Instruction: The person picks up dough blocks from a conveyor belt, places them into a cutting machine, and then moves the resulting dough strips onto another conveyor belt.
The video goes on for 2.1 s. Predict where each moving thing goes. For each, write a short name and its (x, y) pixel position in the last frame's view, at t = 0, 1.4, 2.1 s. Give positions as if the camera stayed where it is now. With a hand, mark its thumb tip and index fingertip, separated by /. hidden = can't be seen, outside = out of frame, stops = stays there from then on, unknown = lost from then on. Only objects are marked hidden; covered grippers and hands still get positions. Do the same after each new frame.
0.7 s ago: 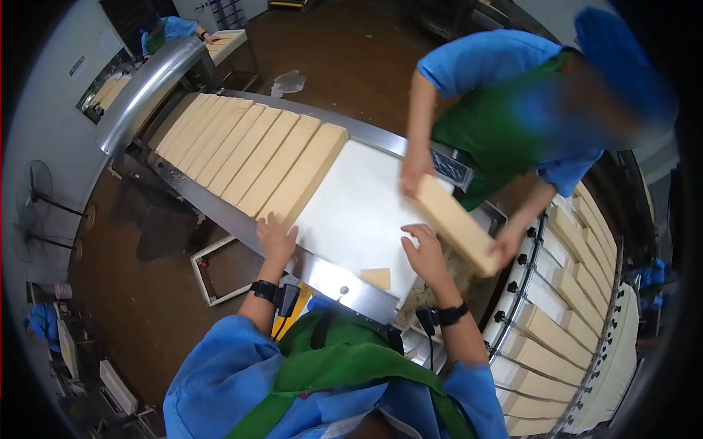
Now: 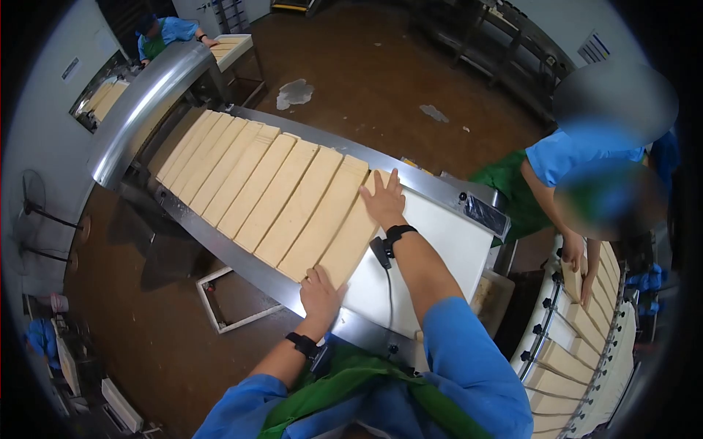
long pale dough block: (351, 234) (561, 335) (570, 341)
left hand: (345, 288)/(317, 268) (541, 342)/(564, 322) (551, 325)/(559, 319)
right hand: (363, 191)/(380, 173) (578, 336)/(577, 347) (566, 345)/(572, 345)

